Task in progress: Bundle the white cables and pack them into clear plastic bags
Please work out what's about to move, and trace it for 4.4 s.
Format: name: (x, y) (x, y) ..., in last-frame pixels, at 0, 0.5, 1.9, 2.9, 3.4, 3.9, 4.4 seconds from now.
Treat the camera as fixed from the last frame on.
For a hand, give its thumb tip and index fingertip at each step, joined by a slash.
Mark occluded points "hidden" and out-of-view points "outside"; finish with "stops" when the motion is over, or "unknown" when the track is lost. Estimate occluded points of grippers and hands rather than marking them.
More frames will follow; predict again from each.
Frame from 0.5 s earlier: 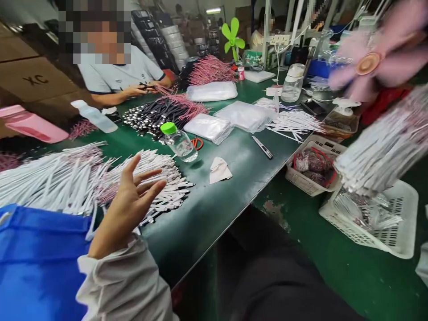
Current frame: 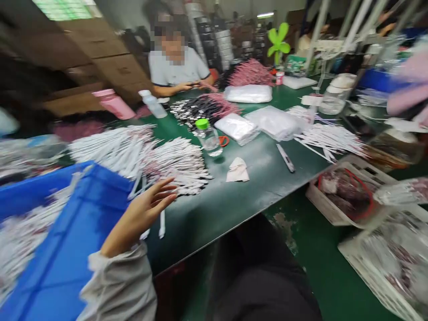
bunch of white cables: hidden hidden (162, 164) (189, 174) (194, 175) (197, 175) (201, 169)
left hand: (179, 195)/(176, 180) (166, 201)/(177, 193) (146, 155)/(164, 158) (190, 174)/(205, 182) (196, 176)/(211, 179) stops

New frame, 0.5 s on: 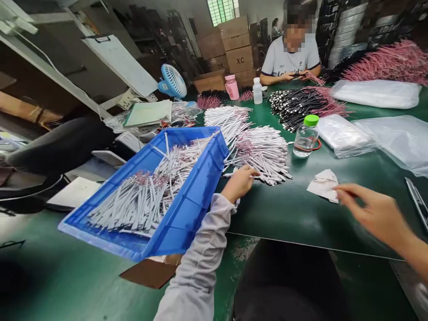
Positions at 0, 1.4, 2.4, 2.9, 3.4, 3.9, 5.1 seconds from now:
bunch of white cables: hidden (261, 146) (282, 167) (285, 170) (287, 171) (293, 166) (290, 171)
left hand: (250, 178)/(259, 175) (258, 134)/(268, 141) (285, 166)/(293, 180) (289, 170)/(297, 178) (290, 171)/(297, 180) (287, 168)/(295, 176) (286, 168)/(286, 177)
right hand: (324, 191)/(321, 188) (283, 156)/(276, 153) (289, 159)/(285, 158) (297, 151)/(291, 151) (293, 156)/(294, 161) (309, 144)/(307, 153) (286, 161)/(286, 165)

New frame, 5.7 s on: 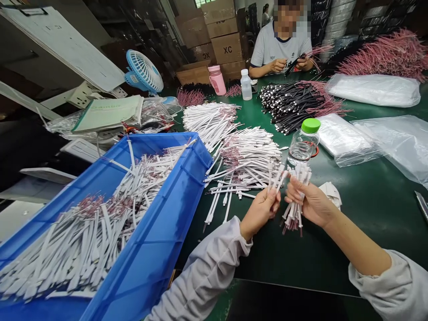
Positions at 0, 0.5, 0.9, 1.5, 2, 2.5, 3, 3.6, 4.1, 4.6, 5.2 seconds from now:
utility knife: (422, 207) (422, 207) (422, 207) (422, 207) (422, 207) outside (413, 212) (298, 225) (297, 222) (316, 214) (312, 211)
bunch of white cables: (292, 192) (299, 192) (298, 195) (298, 196) (323, 220) (381, 231) stops
few white cables with red wire tips: hidden hidden hidden hidden (285, 213) (280, 225) (289, 234) (284, 238) (282, 237) (285, 236) (300, 240)
left hand: (278, 189)/(279, 202) (286, 195)/(289, 203) (290, 198)/(295, 212) (289, 196)/(291, 194) (287, 193)/(287, 200) (287, 192)/(282, 206) (294, 197)/(288, 212) (287, 196)/(287, 207) (286, 196)/(284, 208) (286, 197)/(283, 207) (302, 212)/(305, 231)
right hand: (290, 179)/(287, 183) (285, 184)/(295, 189) (283, 184)/(294, 191) (284, 182)/(287, 187) (304, 201)/(302, 204) (413, 214)/outside (405, 230)/(396, 214) (318, 243)/(307, 218) (313, 237)/(304, 215) (322, 225)/(319, 226) (298, 236)/(290, 220)

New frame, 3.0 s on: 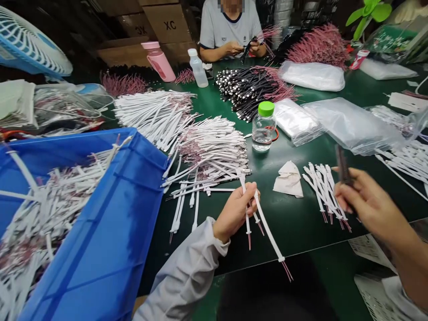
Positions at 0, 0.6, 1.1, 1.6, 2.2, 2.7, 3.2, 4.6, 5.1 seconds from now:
utility knife: (344, 173) (263, 208) (263, 206) (279, 193) (276, 191) stops
few white cables with red wire tips: (257, 218) (253, 224) (251, 224) (253, 222) (268, 220) (306, 201) hidden hidden hidden
left hand: (258, 182)/(255, 198) (251, 183)/(254, 194) (249, 183)/(251, 195) (250, 184)/(249, 195) (266, 195)/(271, 212) (277, 218)/(275, 216) (212, 158)/(215, 150) (262, 194)/(261, 189) (263, 189)/(264, 188)
right hand: (341, 188)/(335, 178) (284, 218)/(272, 199) (280, 214)/(269, 196) (286, 201)/(284, 203) (266, 217)/(260, 205) unknown

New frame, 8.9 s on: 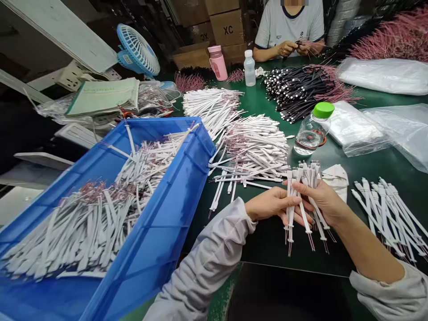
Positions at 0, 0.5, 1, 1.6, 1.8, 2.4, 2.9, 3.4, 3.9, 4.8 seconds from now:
bunch of white cables: (305, 201) hidden hidden (390, 214) stops
bunch of white cables: hidden hidden hidden (304, 156) (301, 166) (251, 156) (275, 169) (278, 176) (280, 177) (289, 180)
left hand: (307, 201)/(314, 214) (263, 155)/(269, 154) (253, 140)/(256, 140) (275, 161)/(280, 155) (295, 184)/(297, 177) (257, 145)/(264, 150) (282, 161)/(284, 161) (292, 171)/(290, 171) (294, 175)/(291, 173) (296, 178)/(294, 172)

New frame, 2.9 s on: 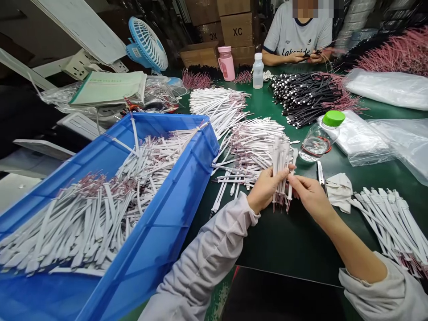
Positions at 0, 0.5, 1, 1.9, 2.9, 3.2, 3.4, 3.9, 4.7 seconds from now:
bunch of white cables: (282, 174) (284, 180) (286, 181) (294, 185) (295, 186) (297, 186) (298, 186) (294, 188) (301, 189)
left hand: (290, 166)/(291, 166) (300, 176)/(297, 176) (301, 181)/(297, 178) (303, 184)/(300, 178) (302, 181)/(296, 180) (302, 179)/(298, 181) (301, 181)/(298, 179) (301, 180)/(296, 176) (304, 184)/(299, 193)
right hand: (290, 176)/(293, 190) (296, 173)/(293, 175) (311, 163)/(304, 169) (313, 163)/(308, 172) (304, 167)/(304, 175) (299, 171)/(304, 174) (299, 170)/(306, 174) (299, 171)/(299, 177) (301, 171)/(306, 181)

